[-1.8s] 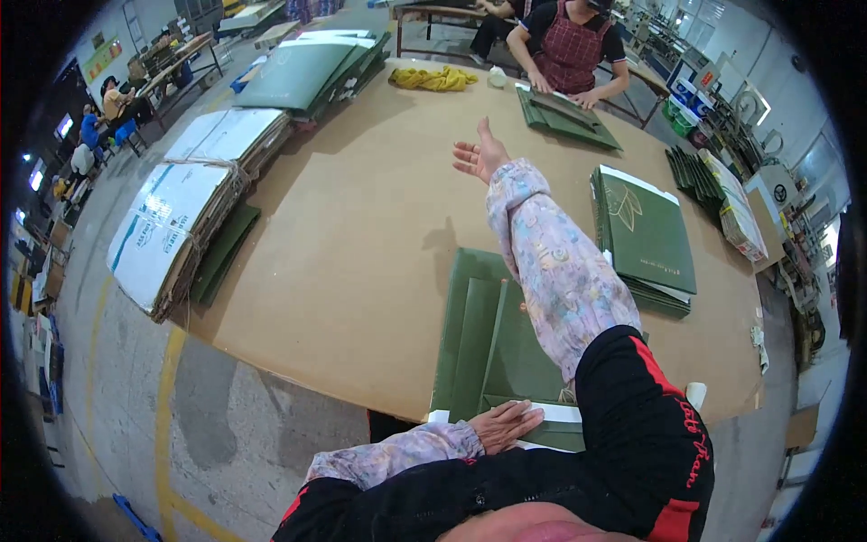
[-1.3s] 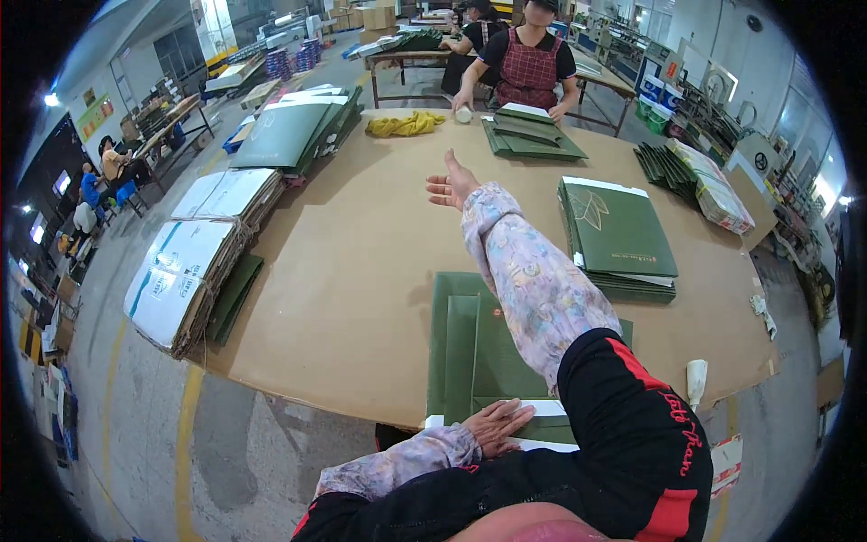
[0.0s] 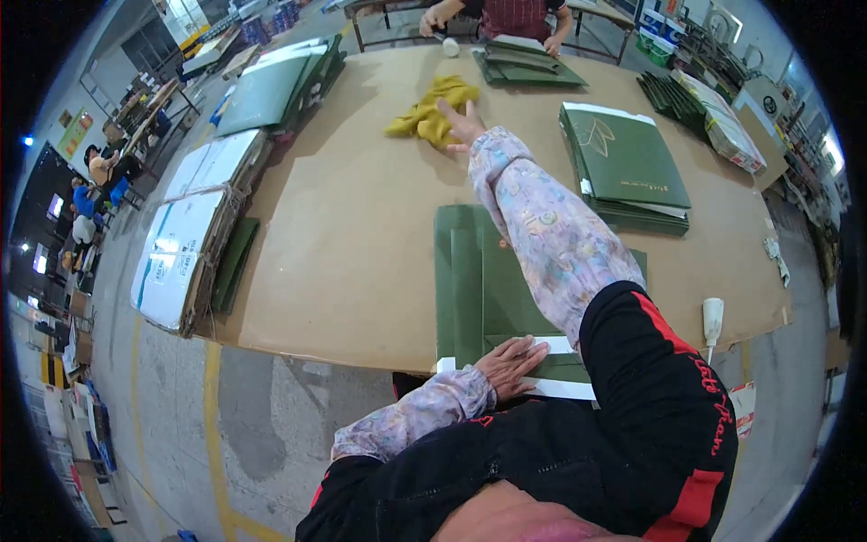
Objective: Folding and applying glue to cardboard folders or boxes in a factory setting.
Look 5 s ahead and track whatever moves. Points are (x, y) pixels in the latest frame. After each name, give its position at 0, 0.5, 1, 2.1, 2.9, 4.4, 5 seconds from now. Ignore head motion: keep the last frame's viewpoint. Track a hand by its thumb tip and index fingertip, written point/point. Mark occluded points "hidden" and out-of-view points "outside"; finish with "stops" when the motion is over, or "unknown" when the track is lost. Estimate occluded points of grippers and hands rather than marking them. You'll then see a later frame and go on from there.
yellow cloth: (432, 114) (438, 126) (443, 212) (617, 359) (621, 361) (600, 360) (554, 381)
left hand: (529, 387)/(544, 348) (531, 396)/(542, 361) (487, 384)/(492, 344) unknown
right hand: (435, 99)/(464, 102) (436, 185)/(437, 165) unknown

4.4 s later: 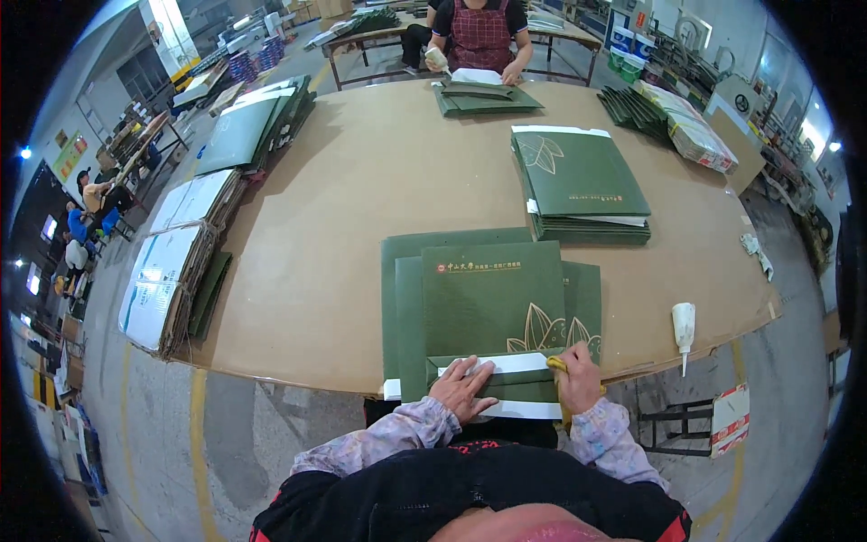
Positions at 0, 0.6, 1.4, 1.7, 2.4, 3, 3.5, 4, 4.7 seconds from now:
yellow cloth: (558, 378) (511, 402) (512, 401) (522, 404) (520, 407) (523, 406) (512, 400) (510, 399) (520, 408)
left hand: (493, 402)/(488, 363) (493, 398)/(487, 361) (480, 390)/(491, 367) (485, 393)/(490, 368) (478, 389)/(486, 369) (471, 387)/(483, 376) (470, 389)/(481, 374) (475, 398)/(482, 370) (474, 400)/(481, 370)
right hand: (554, 370)/(556, 362) (494, 405)/(488, 383) (497, 398)/(496, 387) (494, 395)/(495, 388) (489, 394)/(492, 382) (491, 392)/(496, 385) (495, 407)/(486, 389) (486, 398)/(485, 386) (486, 396)/(486, 387)

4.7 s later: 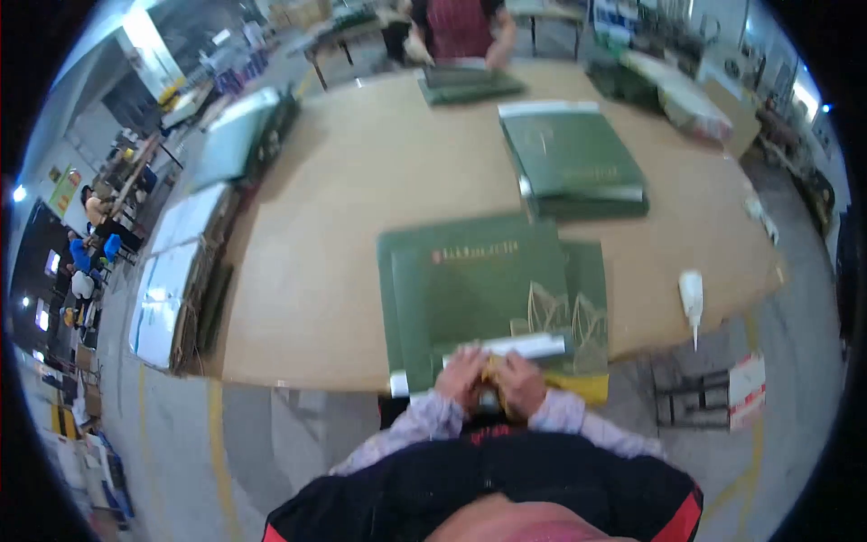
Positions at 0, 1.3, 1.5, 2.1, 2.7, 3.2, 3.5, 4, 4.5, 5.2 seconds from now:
yellow cloth: (531, 388) (558, 365) (610, 374) (336, 120) (322, 154) stops
green paper bag with glued bottom: (494, 291) (494, 291) (494, 291) (494, 291) (494, 291) (488, 296) (473, 280) (349, 274) (289, 287) (267, 300)
left hand: (483, 383)/(487, 352) (494, 380)/(491, 352) (498, 377)/(495, 343) (497, 382)/(496, 352) (504, 383)/(506, 349) (487, 377)/(485, 348) (474, 376)/(468, 347) (229, 353)/(249, 348) (199, 355)/(227, 340) (192, 346)/(193, 327)
right hand: (494, 379)/(493, 370) (556, 344)/(557, 335) (617, 351)/(621, 341) (377, 119)/(366, 93) (570, 358)/(590, 314) (540, 340)/(551, 326) (540, 317)/(546, 301) (415, 283)/(419, 267) (347, 293)/(352, 280) (325, 311)/(332, 310)

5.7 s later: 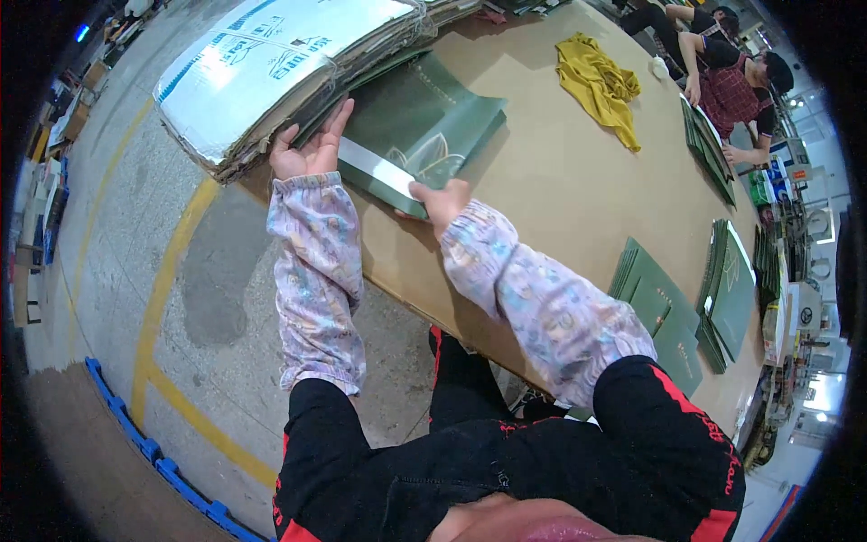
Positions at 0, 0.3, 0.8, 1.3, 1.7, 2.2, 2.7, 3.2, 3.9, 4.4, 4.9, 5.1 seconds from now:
green paper bag with glued bottom: (413, 133) (432, 154) (420, 85) (390, 100) stops
green paper bag with white edge: (677, 355) (677, 355) (677, 355) (651, 365) (637, 370) (636, 365) (632, 355) (610, 339) (623, 375) (603, 353) (616, 358) (619, 366)
left hand: (291, 127)/(301, 93) (289, 131)/(296, 94) (303, 125)/(314, 88) (304, 158)/(315, 148) (555, 408)/(558, 389) (548, 397)/(570, 375) (555, 397)/(554, 397) (545, 408)/(577, 373) (557, 418)/(594, 372) (553, 375)/(552, 335) (580, 387)/(578, 337) (589, 387)/(595, 333)
right hand: (411, 185)/(422, 187) (444, 213)/(446, 213) (375, 126)/(393, 128) (415, 157)/(421, 147) (668, 371)/(681, 373) (648, 373)/(666, 367) (686, 380)/(679, 378) (630, 280)/(646, 262) (654, 290)/(658, 296) (623, 236)/(623, 238) (646, 245)/(637, 247) (645, 258)/(636, 261)

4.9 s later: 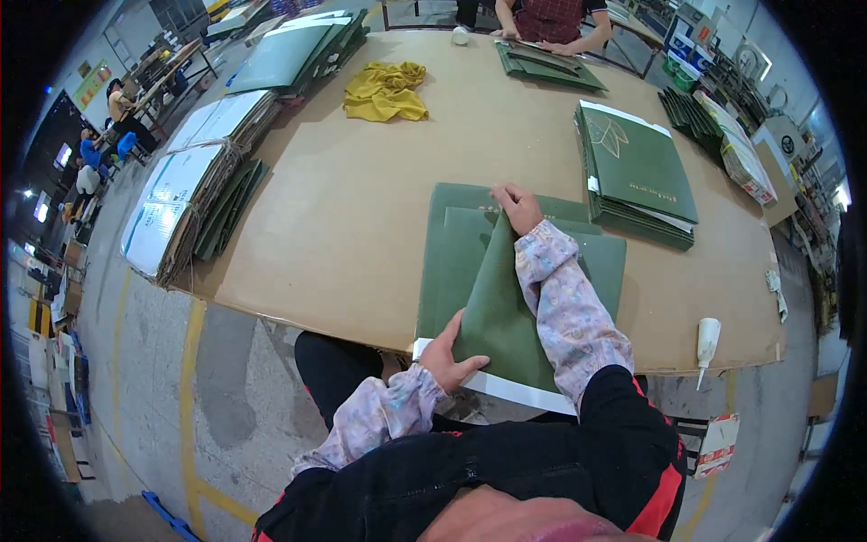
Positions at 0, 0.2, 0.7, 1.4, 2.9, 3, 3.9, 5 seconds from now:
green paper bag with white edge: (535, 312) (542, 318) (556, 316) (559, 327) (510, 301) (510, 302) (517, 311) (504, 314)
left hand: (484, 357)/(462, 311) (499, 353)/(475, 299) (489, 368)/(481, 320) (483, 381)/(482, 352) (494, 334)/(464, 288) (494, 335)/(464, 289) (497, 347)/(486, 299) (495, 344)/(487, 294)
right hand: (495, 191)/(495, 198) (496, 202)/(496, 211) (481, 284)/(479, 276) (480, 305)/(487, 301) (570, 318)/(580, 297) (570, 335)/(580, 313) (578, 309)/(586, 286) (540, 284)/(557, 248)

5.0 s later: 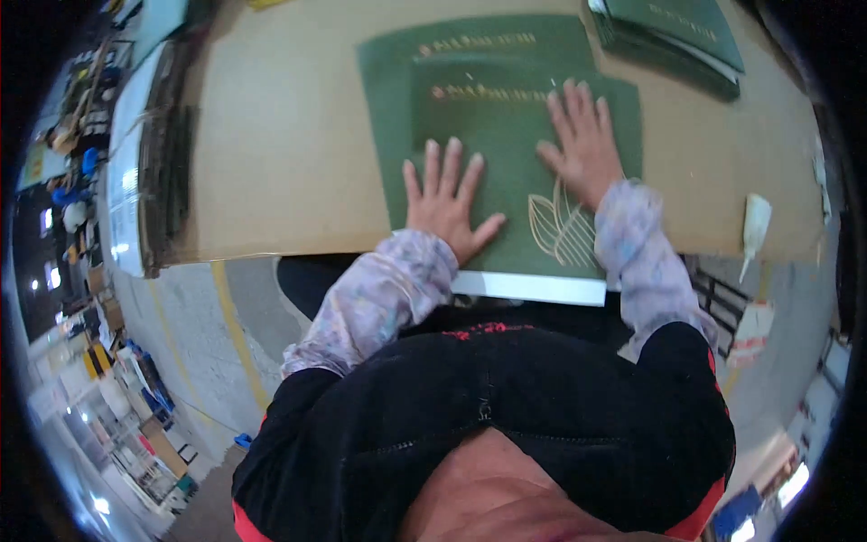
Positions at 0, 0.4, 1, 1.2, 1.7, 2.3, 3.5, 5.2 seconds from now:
green paper bag with white edge: (508, 176) (515, 190) (524, 194) (522, 190) (522, 182) (527, 182) (536, 139) (533, 160)
left hand: (498, 220)/(477, 159) (481, 263)/(478, 200) (431, 278)/(452, 235) (418, 268)/(443, 231) (439, 252)/(443, 229) (470, 203)/(466, 157) (462, 162)/(439, 111) (475, 215)/(434, 213)
right hand: (549, 137)/(567, 90) (597, 304)/(586, 250) (610, 279)/(602, 246) (611, 268)/(603, 242) (612, 252)/(621, 219) (607, 198)/(647, 163) (514, 159)/(487, 125) (618, 213)/(640, 166)

